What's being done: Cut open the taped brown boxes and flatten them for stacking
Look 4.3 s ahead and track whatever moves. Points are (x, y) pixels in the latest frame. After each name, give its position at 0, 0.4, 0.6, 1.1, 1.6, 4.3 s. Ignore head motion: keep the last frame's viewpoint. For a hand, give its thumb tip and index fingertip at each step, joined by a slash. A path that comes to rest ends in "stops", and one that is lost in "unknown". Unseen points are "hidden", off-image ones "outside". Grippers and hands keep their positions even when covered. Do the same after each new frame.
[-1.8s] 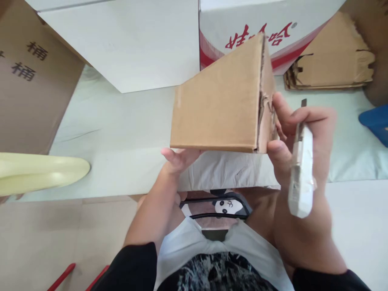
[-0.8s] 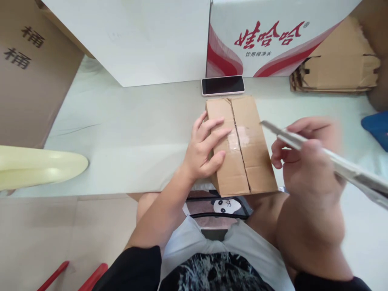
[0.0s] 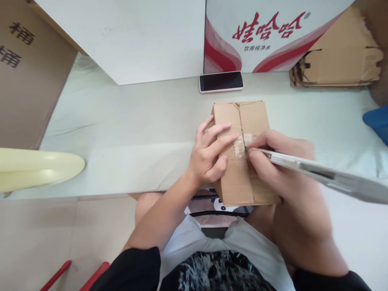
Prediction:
small brown cardboard box: (244, 152) (234, 136) (216, 119) (218, 120) (226, 99) (206, 130)
white utility knife: (318, 172) (364, 114) (277, 140) (269, 131) (302, 139) (260, 145)
left hand: (225, 160)/(238, 137) (206, 141)/(213, 122) (190, 126)/(185, 114) (167, 122)/(183, 111) (181, 138)/(179, 93) (149, 103)/(164, 106)
right hand: (252, 153)/(254, 160) (372, 117)/(354, 123) (255, 125)/(259, 131) (246, 127)/(256, 131) (273, 122)/(283, 123) (239, 142)/(261, 130)

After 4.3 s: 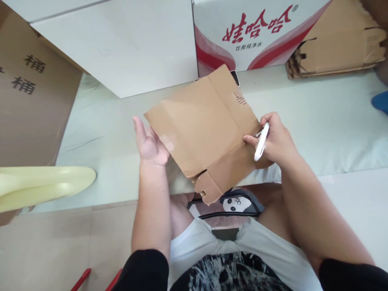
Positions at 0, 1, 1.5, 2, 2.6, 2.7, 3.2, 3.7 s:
small brown cardboard box: (206, 132) (355, 43) (353, 34) (351, 26) hidden hidden hidden hidden
white utility knife: (262, 141) hidden hidden outside (45, 96) (29, 90) (30, 98) (209, 218)
small brown cardboard box: hidden (66, 70) (66, 70) (66, 70) (66, 70) (78, 83) (78, 89) (177, 165)
left hand: (148, 112)/(163, 113) (148, 117)/(158, 121) (148, 118)/(160, 123) (107, 127)/(124, 132) (88, 153)/(87, 154) (85, 155)/(83, 156) (25, 179)/(42, 179) (49, 149)/(68, 138)
right hand: (241, 140)/(261, 127) outside/(365, 106) unknown

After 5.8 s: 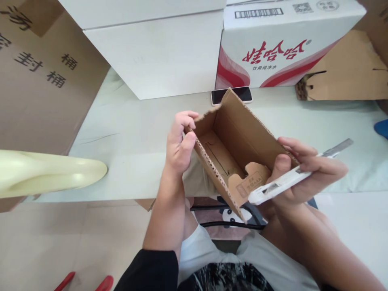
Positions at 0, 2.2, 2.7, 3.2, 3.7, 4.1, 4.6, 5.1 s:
white utility knife: (294, 176) (295, 155) (335, 165) (340, 178) (313, 182) (329, 187) (329, 192) (309, 189)
small brown cardboard box: (233, 150) (241, 141) (232, 147) (254, 160) stops
left hand: (193, 134)/(197, 130) (217, 139)/(217, 153) (224, 150)/(226, 128) (248, 167)/(258, 148) (244, 165)/(253, 151) (244, 164)/(251, 150) stops
right hand: (268, 161)/(280, 169) (271, 139)/(288, 138) (288, 134)/(283, 140) (279, 148)/(280, 147) (265, 150)/(266, 152) (271, 153)/(272, 159) (272, 154)/(272, 162) (264, 156)/(266, 158)

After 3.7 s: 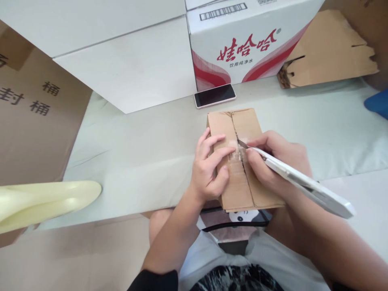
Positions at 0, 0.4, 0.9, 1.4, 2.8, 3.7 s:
white utility knife: (297, 178) (311, 182) (312, 188) (294, 185) (323, 181) (223, 140)
left hand: (228, 168)/(236, 151) (228, 167)/(234, 151) (228, 166)/(233, 151) (225, 166)/(232, 151) (223, 166)/(230, 154) (221, 163)/(222, 164)
right hand: (247, 150)/(249, 151) (251, 152)/(255, 158) (253, 153)/(255, 161) (247, 155)/(249, 157) (270, 143)/(271, 146) (247, 163)/(234, 137)

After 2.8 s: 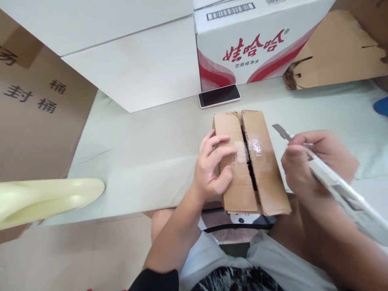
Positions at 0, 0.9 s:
white utility knife: (333, 184) (228, 140)
left hand: (228, 167)/(236, 155) (226, 164)/(227, 164)
right hand: (277, 145)/(278, 148) (253, 165)/(241, 137)

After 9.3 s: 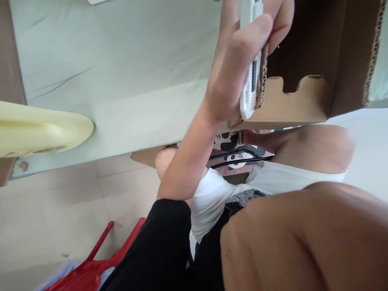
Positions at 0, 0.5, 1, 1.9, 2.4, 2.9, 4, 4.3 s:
white utility knife: (252, 57) (247, 40) (256, 31) (377, 15) (313, 53) hidden (366, 33) hidden
small brown cardboard box: (315, 65) (310, 47) (311, 25) (303, 45) (228, 41) (266, 29) (298, 14) (291, 37)
left hand: (223, 22)/(265, 56) (248, 13)/(284, 29) (295, 11)/(269, 69) (328, 35)/(318, 38) (202, 16)/(191, 19) (233, 51)/(226, 40) (284, 34)/(284, 25) (270, 53)/(289, 36)

